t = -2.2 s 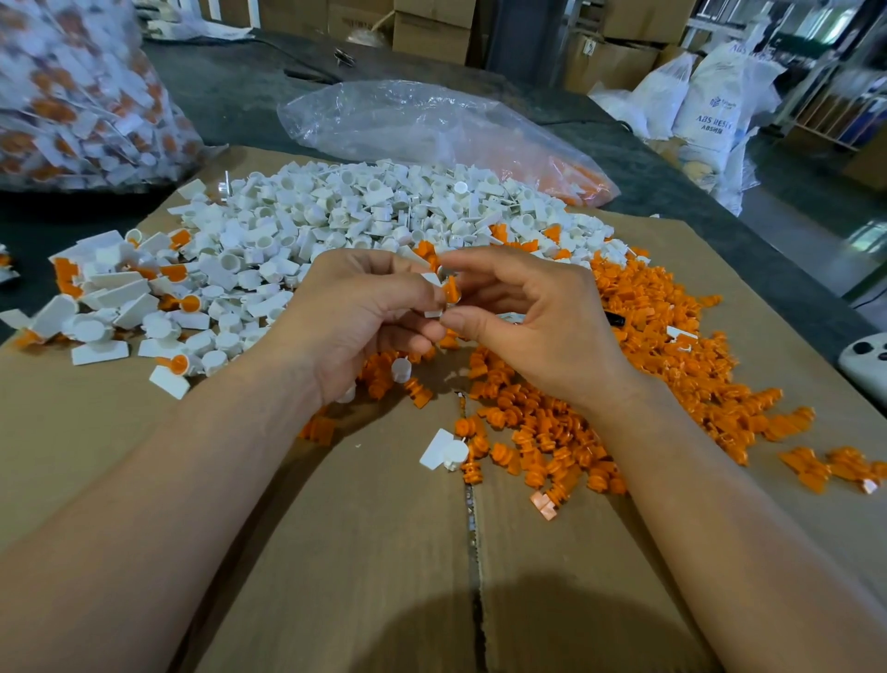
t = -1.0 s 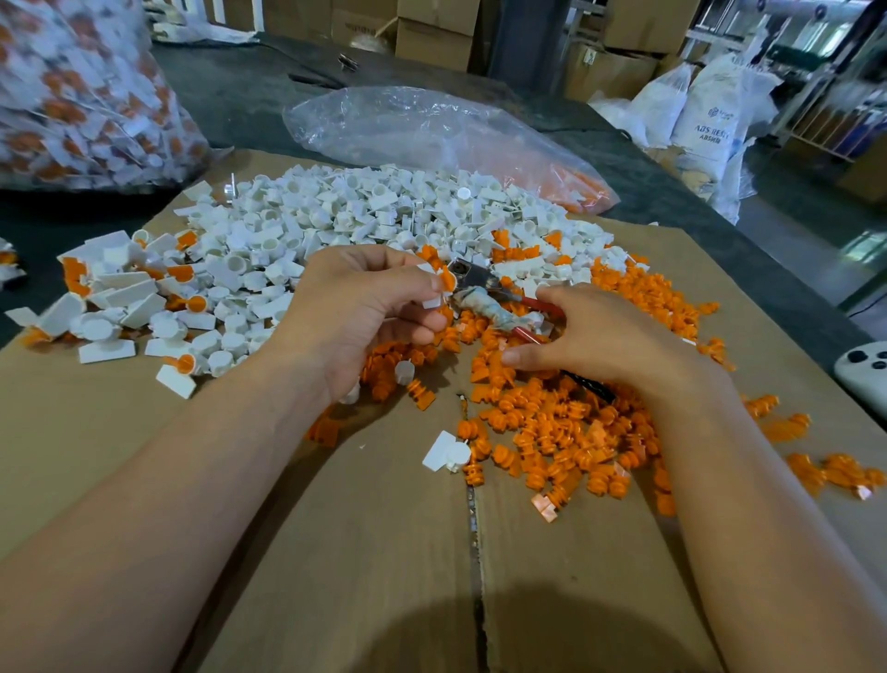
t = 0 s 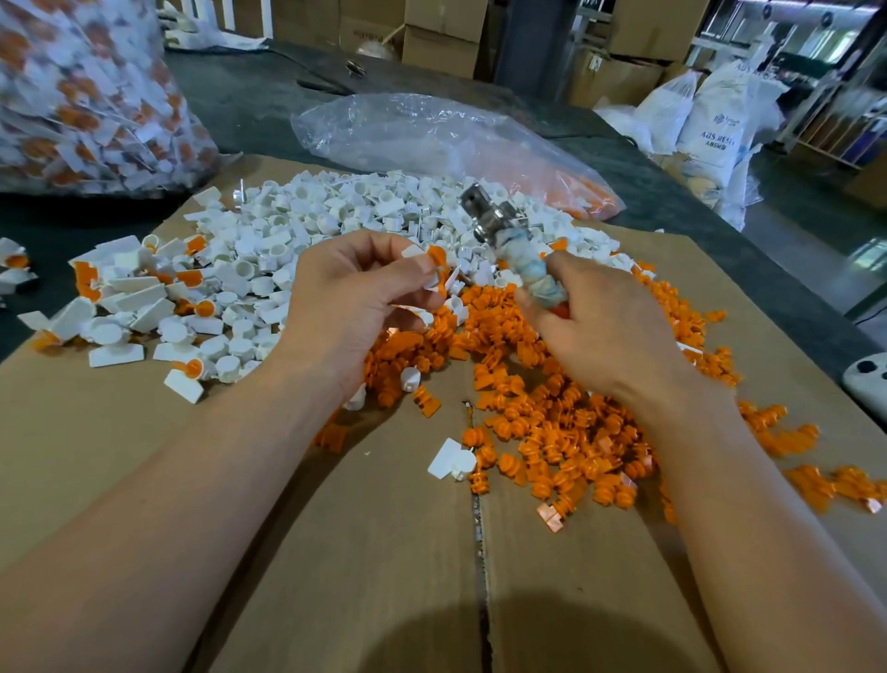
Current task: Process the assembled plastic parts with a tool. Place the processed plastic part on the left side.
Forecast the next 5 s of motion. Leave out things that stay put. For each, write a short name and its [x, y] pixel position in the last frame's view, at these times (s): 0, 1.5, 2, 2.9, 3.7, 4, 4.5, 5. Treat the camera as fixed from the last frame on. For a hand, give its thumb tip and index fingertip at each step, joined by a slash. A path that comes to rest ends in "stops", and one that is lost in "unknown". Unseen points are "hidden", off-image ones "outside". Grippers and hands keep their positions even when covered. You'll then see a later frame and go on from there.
cloth-wrapped pliers with red and black handles: [527, 261] [477, 290] [477, 290] [512, 313] stops
assembled white and orange plastic part: [427, 255] [399, 249] [398, 247] [437, 281] [432, 281] [388, 232] hidden hidden
left hand: [433, 261]/[422, 259] [406, 257]/[407, 255] [408, 255]/[402, 253] [431, 263]/[439, 268] [423, 265]/[434, 269] [384, 241]/[389, 242] unknown
right hand: [508, 285]/[541, 294] [464, 326]/[484, 319] [464, 324]/[483, 313] [487, 337]/[540, 317] [485, 340]/[530, 311] [485, 339]/[528, 306] [485, 340]/[526, 303] [486, 341]/[530, 293]

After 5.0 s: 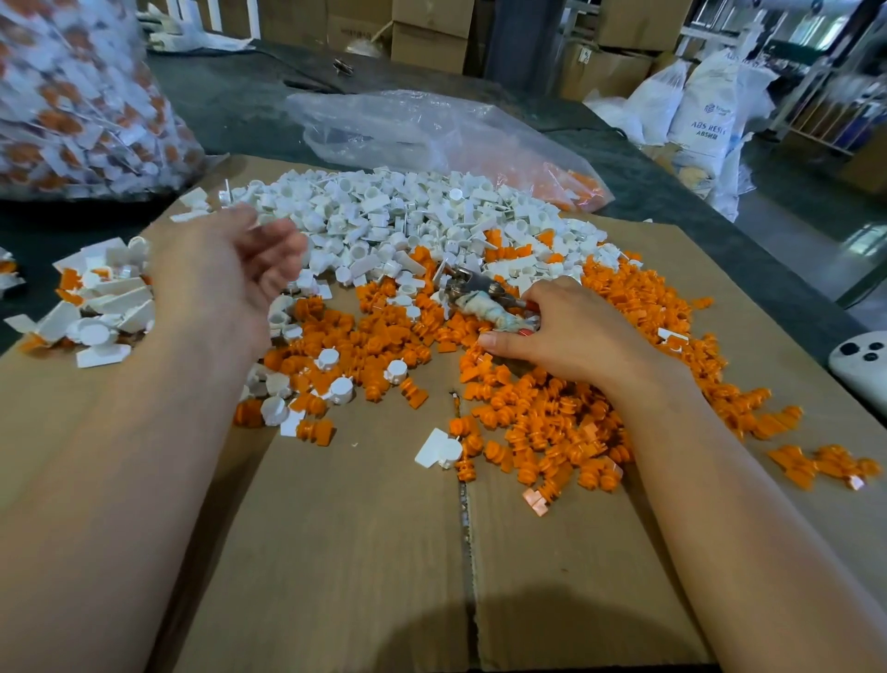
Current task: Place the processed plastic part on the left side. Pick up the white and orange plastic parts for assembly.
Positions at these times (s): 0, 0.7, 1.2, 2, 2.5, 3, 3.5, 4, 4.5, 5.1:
cloth-wrapped pliers with red and black handles: [495, 305] [498, 309] [492, 308] [527, 301] stops
white plastic tab part: hidden hidden hidden hidden hidden [417, 303] [410, 310] [428, 286] [429, 277] [442, 284]
orange plastic plug: hidden hidden hidden hidden hidden hidden [444, 320] [472, 283] [462, 277] [457, 292]
left hand: [243, 211]/[253, 210] [371, 270]/[379, 230] [375, 285]/[368, 299] [390, 304]/[389, 281] [386, 307]/[411, 290] [394, 306]/[418, 274] [401, 297]/[414, 279] [415, 281]/[425, 277] [431, 289]/[444, 273] [446, 301]/[443, 292]
right hand: [472, 333]/[516, 285] [471, 330]/[516, 287] [470, 287]/[482, 263] [424, 343]/[433, 316] [426, 346]/[422, 318] [428, 341]/[410, 318] [443, 319]/[433, 304] [460, 291]/[451, 254] [462, 277]/[463, 261] [457, 290]/[461, 285]

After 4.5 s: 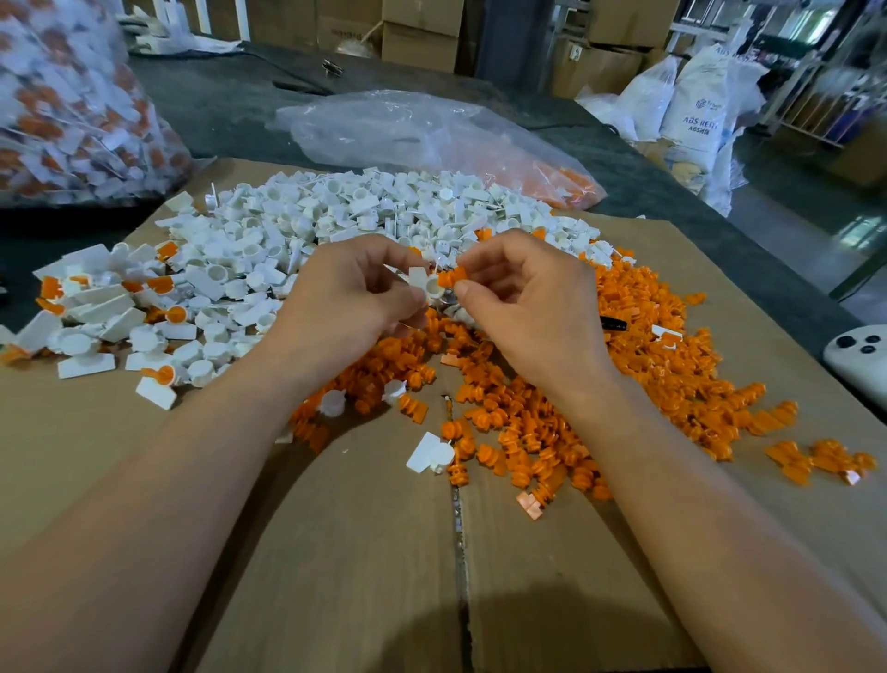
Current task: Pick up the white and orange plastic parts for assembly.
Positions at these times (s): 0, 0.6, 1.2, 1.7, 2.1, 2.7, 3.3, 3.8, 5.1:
white plastic tab part: [417, 279] [431, 285] [432, 285] [433, 288] [433, 287] [416, 274] [416, 273] [419, 302] [422, 274]
orange plastic plug: [450, 278] [447, 293] [446, 294] [446, 295] [445, 294] [437, 280] [434, 284] [433, 297] [442, 288]
left hand: [421, 290]/[432, 274] [435, 302]/[432, 294] [437, 300]/[436, 293] [434, 298]/[439, 294] [434, 299]/[433, 296] [430, 282]/[443, 257] [429, 293]/[424, 286] [423, 317]/[431, 313] [436, 291]/[430, 281]
right hand: [451, 278]/[451, 261] [446, 291]/[449, 286] [448, 290]/[450, 286] [448, 293]/[454, 293] [445, 291]/[451, 291] [428, 291]/[433, 279] [422, 297]/[415, 247] [442, 302]/[425, 246] [435, 309]/[434, 240]

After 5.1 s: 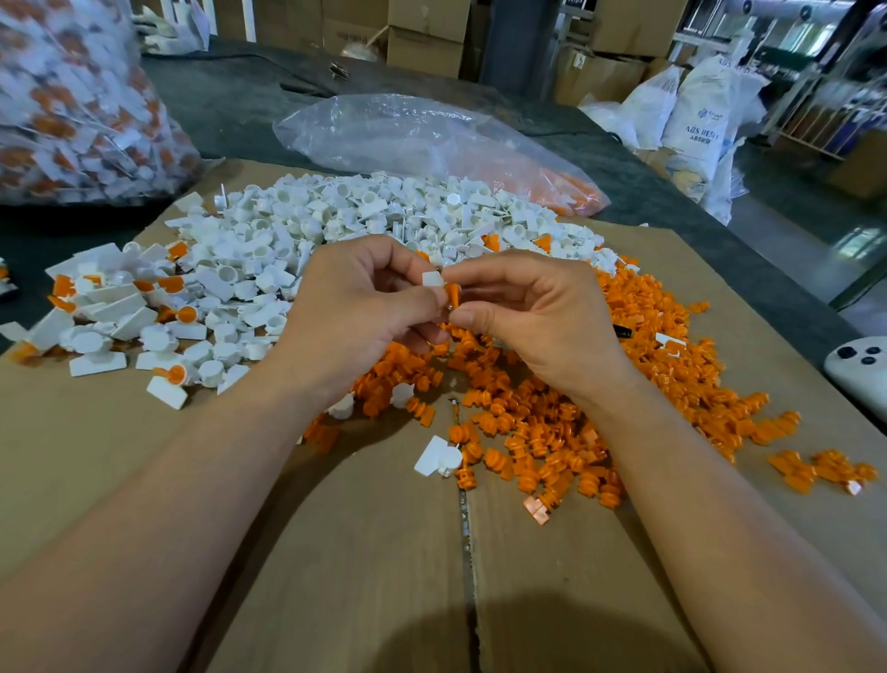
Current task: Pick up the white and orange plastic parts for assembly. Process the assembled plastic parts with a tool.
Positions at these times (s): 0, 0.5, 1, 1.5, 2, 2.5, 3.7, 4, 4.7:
cloth-wrapped pliers with red and black handles: [524, 311] [524, 311] [524, 311] [503, 320] [505, 316] [520, 240] [460, 278] [454, 282] [447, 283]
white plastic tab part: [434, 280] [429, 278] [428, 290] [408, 266] [404, 262] [390, 244] [371, 236] [367, 241] [364, 239]
orange plastic plug: [453, 294] [450, 292] [446, 301] [426, 271] [421, 265] [413, 243] [389, 235] [384, 241] [381, 240]
left hand: [447, 297]/[442, 287] [444, 299]/[436, 288] [440, 306]/[437, 299] [420, 282]/[411, 274] [417, 275]/[405, 269] [412, 253]/[402, 249] [389, 247]/[388, 246] [385, 250]/[384, 247] [386, 259]/[381, 248]
right hand: [446, 315]/[447, 247] [445, 313]/[443, 240] [443, 321]/[447, 252] [516, 323]/[536, 285] [518, 347]/[536, 308] [524, 268]/[531, 253] [453, 315]/[481, 310] [446, 321]/[482, 325] [443, 320]/[480, 322]

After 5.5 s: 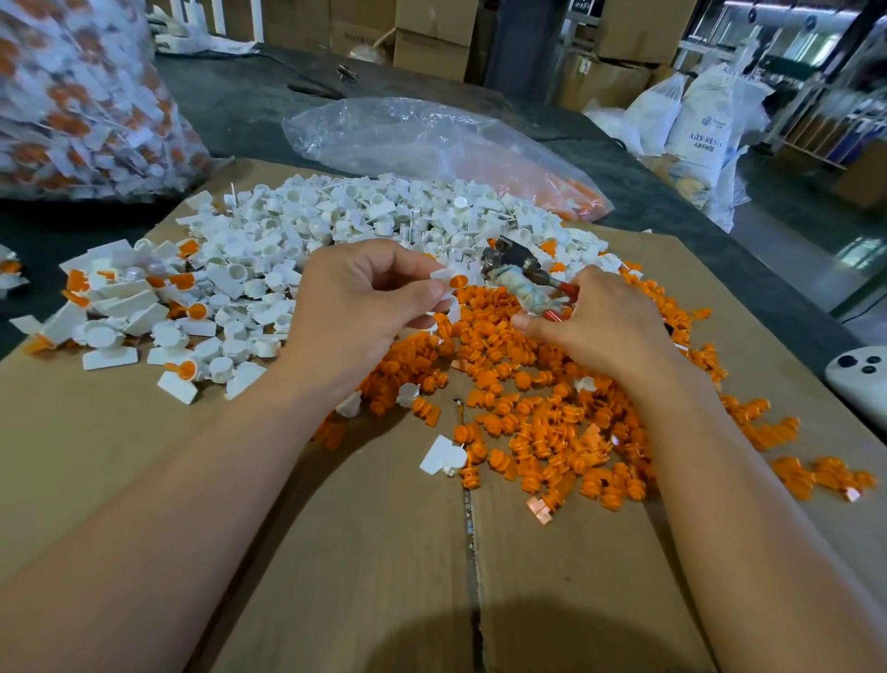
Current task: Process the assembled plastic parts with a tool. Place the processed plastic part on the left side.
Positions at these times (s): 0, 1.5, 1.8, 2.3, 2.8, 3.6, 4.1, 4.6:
cloth-wrapped pliers with red and black handles: [532, 287] [556, 306] stops
white plastic tab part: [442, 279] [443, 297] [446, 297] [452, 307] [452, 308] [256, 185] hidden hidden
orange plastic plug: [459, 283] [459, 298] [462, 300] [460, 294] [457, 293] [231, 181] hidden hidden
left hand: [442, 285]/[449, 277] [445, 287]/[450, 284] [450, 289]/[452, 287] [447, 288]/[447, 292] [448, 290]/[448, 293] [252, 199]/[274, 197] unknown
right hand: [506, 314]/[564, 288] [458, 307]/[449, 249] [457, 312]/[454, 246] [462, 300]/[453, 247] [461, 296]/[450, 249] [477, 279]/[467, 264] [473, 278]/[472, 273] [477, 275]/[472, 273]

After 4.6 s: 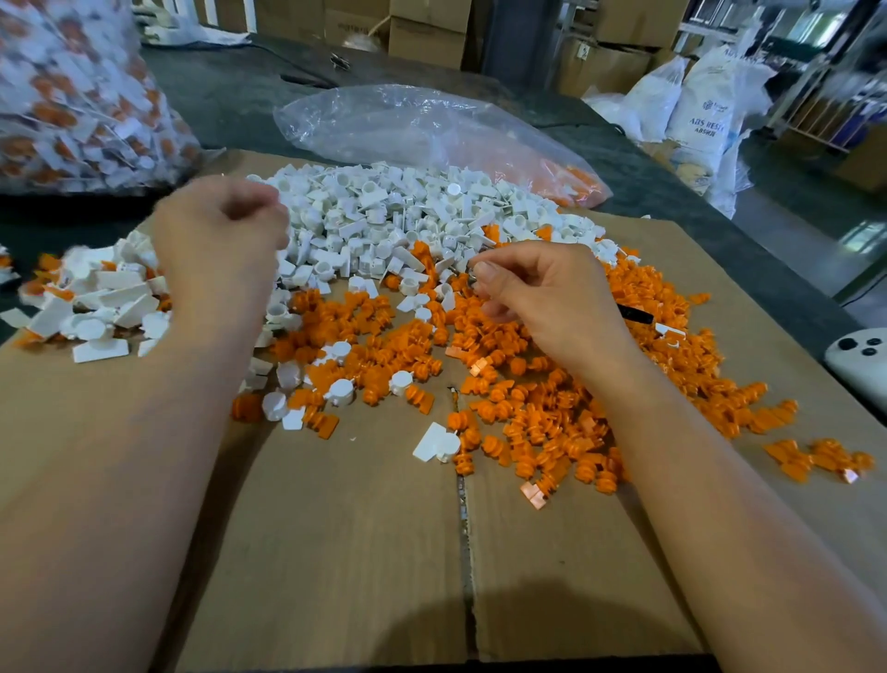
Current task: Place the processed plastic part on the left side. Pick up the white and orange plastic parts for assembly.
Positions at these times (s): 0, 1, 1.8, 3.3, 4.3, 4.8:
white plastic tab part: hidden hidden [367, 290] [431, 282] [436, 281] [447, 282]
left hand: [273, 207]/[286, 193] [344, 265]/[340, 261] [329, 289]/[370, 292] [450, 315]/[439, 265] [456, 308]/[458, 263] [458, 296]/[476, 260]
right hand: [469, 260]/[463, 258] [474, 264]/[464, 264] [463, 293]/[461, 293] [456, 281]/[455, 265] [448, 287]/[466, 305] [464, 290]/[474, 313]

